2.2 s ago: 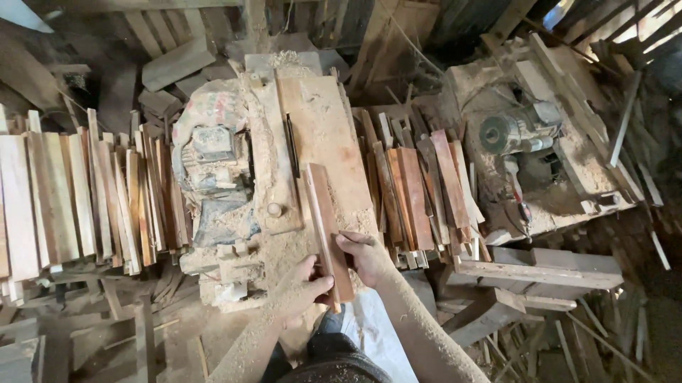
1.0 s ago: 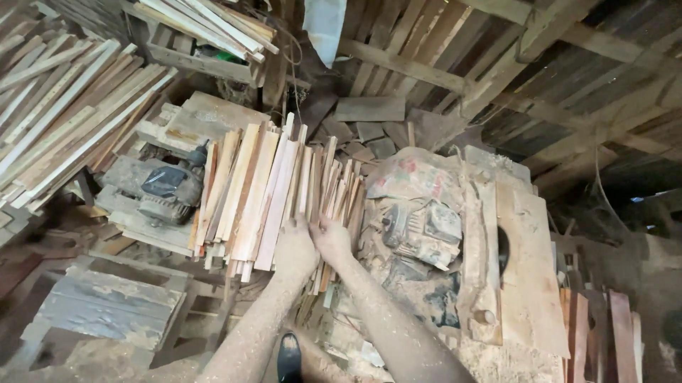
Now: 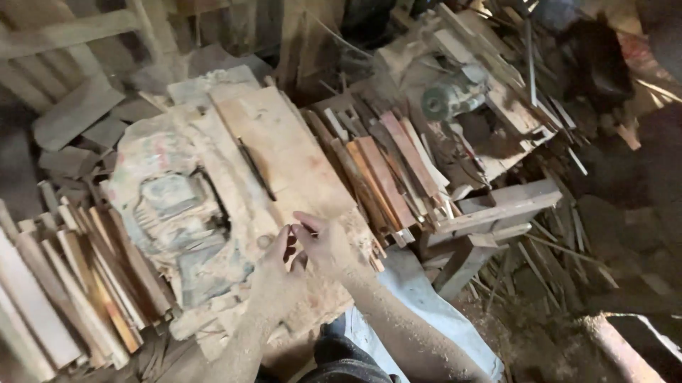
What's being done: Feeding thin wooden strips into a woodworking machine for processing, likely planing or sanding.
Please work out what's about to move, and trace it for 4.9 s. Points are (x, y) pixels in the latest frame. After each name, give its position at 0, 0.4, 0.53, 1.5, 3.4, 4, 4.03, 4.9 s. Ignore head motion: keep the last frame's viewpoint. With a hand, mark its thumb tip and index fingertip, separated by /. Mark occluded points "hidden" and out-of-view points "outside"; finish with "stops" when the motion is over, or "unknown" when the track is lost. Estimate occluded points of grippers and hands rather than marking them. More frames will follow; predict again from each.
orange wooden board: (384, 183) (377, 172) (375, 176) (383, 182) (314, 255) (298, 228) (298, 226) (278, 196)
left hand: (301, 258)/(291, 228) (384, 220)/(368, 202) (387, 222)/(370, 205) (386, 224)/(368, 213) (348, 334)/(333, 302) (311, 291)/(306, 266) (312, 292)/(308, 273) (299, 257)/(281, 226)
right hand: (297, 229)/(296, 231) (382, 201)/(382, 195) (384, 206)/(391, 199) (379, 194)/(379, 199) (313, 239)/(333, 249) (294, 213)/(312, 225) (293, 211)/(310, 223) (283, 198)/(285, 191)

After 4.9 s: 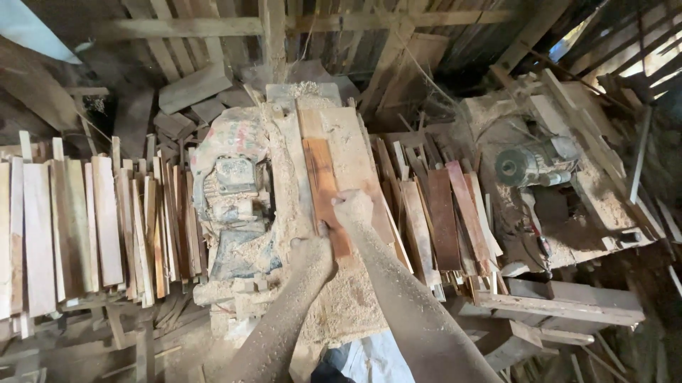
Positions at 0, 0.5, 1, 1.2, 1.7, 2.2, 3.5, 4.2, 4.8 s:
orange wooden board: (326, 199) (343, 285) (346, 257) (339, 271) (334, 256) (329, 227) (375, 252) (349, 275) (335, 278)
narrow orange wooden strip: hidden hidden hidden hidden hidden hidden (361, 253) (368, 216) (368, 216)
left hand: (326, 262)/(319, 228) (341, 333)/(338, 342) (347, 312)/(345, 296) (352, 342)/(331, 306) (334, 333)/(331, 286) (332, 303)/(326, 253) (359, 299)/(359, 287) (349, 301)/(353, 294) (344, 322)/(331, 306)
right hand: (330, 203)/(334, 197) (364, 281)/(351, 261) (349, 236)/(362, 250) (343, 251)/(339, 261) (334, 235)/(331, 232) (323, 219)/(329, 218) (378, 253)/(380, 243) (355, 250)/(355, 248) (334, 246)/(345, 260)

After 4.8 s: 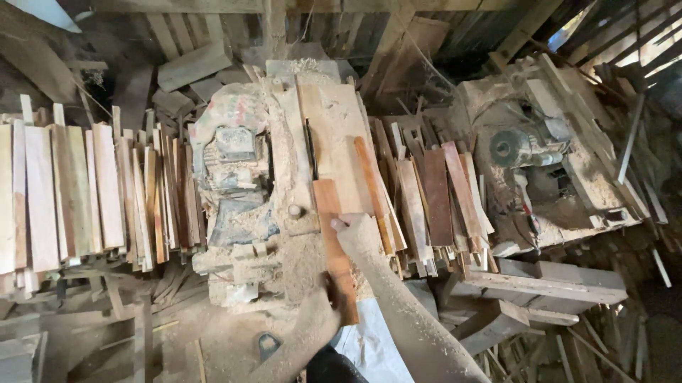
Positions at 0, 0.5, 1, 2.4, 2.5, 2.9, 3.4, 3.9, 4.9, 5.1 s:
orange wooden board: (335, 251) (327, 228) (327, 199) (351, 236) (357, 191) (331, 244) (327, 229) (321, 198) (327, 234) (329, 241)
left hand: (342, 293)/(330, 278) (324, 311)/(328, 254) (322, 244)/(327, 230) (322, 252)/(326, 261) (332, 259)/(319, 231) (358, 314)/(321, 270) (328, 299)/(320, 257) (325, 267)/(315, 223) (332, 286)/(319, 276) (327, 286)/(328, 285)
right hand: (334, 220)/(344, 233) (330, 200)/(342, 214) (332, 206)/(338, 205) (355, 215)/(342, 217) (351, 207)/(350, 210) (333, 223)/(341, 231) (324, 210)/(330, 210) (323, 196)/(330, 211) (335, 250)/(344, 265) (338, 250)/(353, 268)

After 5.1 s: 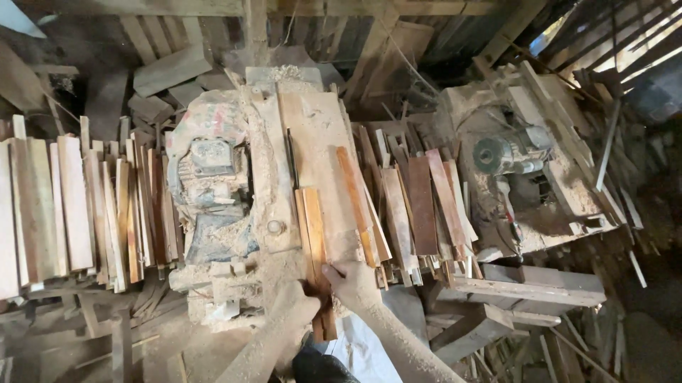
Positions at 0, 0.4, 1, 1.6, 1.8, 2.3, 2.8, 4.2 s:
orange wooden board: (315, 262) (315, 262) (261, 216) (103, 199) (107, 193) (104, 192) (68, 211) (68, 211)
narrow orange wooden strip: (355, 204) (353, 228) (266, 235) (88, 193) (103, 186) (122, 188) (107, 204) (107, 204)
pale tan wooden plank: (399, 217) (399, 217) (399, 217) hidden hidden hidden hidden (470, 191)
left hand: (315, 304)/(315, 302) (327, 301)/(324, 291) (248, 284)/(254, 264) (71, 231)/(58, 231) (66, 229)/(40, 229) (66, 231)/(48, 234) (165, 234)/(174, 226) (390, 249)/(383, 245)
right hand: (326, 265)/(341, 285) (352, 270)/(354, 275) (258, 304)/(256, 292) (81, 242)/(91, 228) (89, 238)/(100, 218) (79, 224)/(117, 203) (180, 228)/(180, 212) (383, 239)/(401, 225)

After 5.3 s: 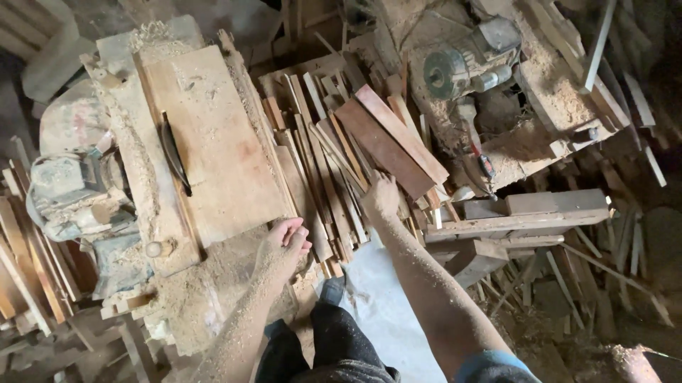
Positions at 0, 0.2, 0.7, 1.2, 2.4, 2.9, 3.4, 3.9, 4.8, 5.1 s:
dark brown wooden board: (382, 149) (370, 144) (365, 162) (308, 188) (325, 181) (325, 181) (325, 181) hidden hidden hidden
long pink-red wooden plank: (402, 135) (402, 135) (402, 135) (402, 135) (402, 135) (365, 141) (292, 168) stops
pale square wooden stick: hidden hidden hidden hidden hidden hidden hidden (363, 163) (337, 148) (342, 138)
left hand: (301, 230)/(300, 222) (303, 229)/(301, 221) (306, 226)/(303, 219) (315, 231)/(311, 223) (319, 232)/(314, 222) (332, 232)/(325, 220) (318, 229)/(317, 219) (317, 229)/(317, 220) (332, 220)/(326, 214) (334, 217)/(330, 208)
right hand: (367, 190)/(369, 178) (372, 182)/(380, 168) (350, 188)/(352, 198) (323, 208)/(326, 206) (349, 206)/(360, 201) (369, 191)/(385, 177) (351, 199)/(366, 198) (368, 184)/(375, 173) (401, 172)/(411, 169) (388, 178)/(404, 173)

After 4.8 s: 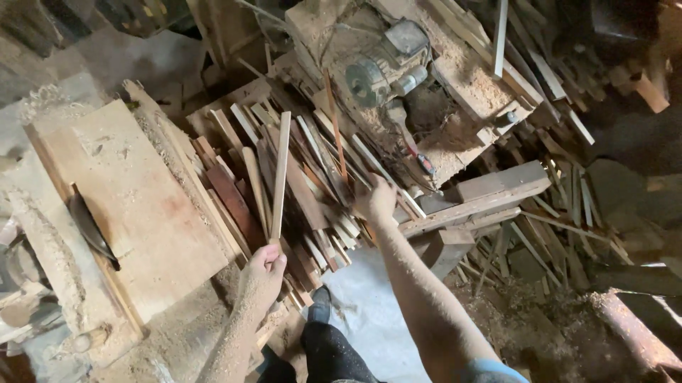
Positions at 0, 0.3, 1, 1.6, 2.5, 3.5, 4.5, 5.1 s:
wide dusty brown board: hidden (345, 128) (345, 135) (342, 166) (265, 208) (178, 332) (164, 307) (164, 282)
left hand: (285, 255)/(279, 248) (285, 252)/(282, 243) (292, 253)/(289, 244) (322, 223)/(321, 224) (291, 298)/(293, 268) outside outside/(197, 365) (184, 365)/(186, 349)
right hand: (350, 187)/(360, 181) (339, 195)/(355, 186) (382, 178)/(385, 186) (343, 215)/(349, 223) (264, 256)/(291, 203) (148, 372)/(189, 303) (132, 340)/(154, 316) (144, 299)/(150, 289)

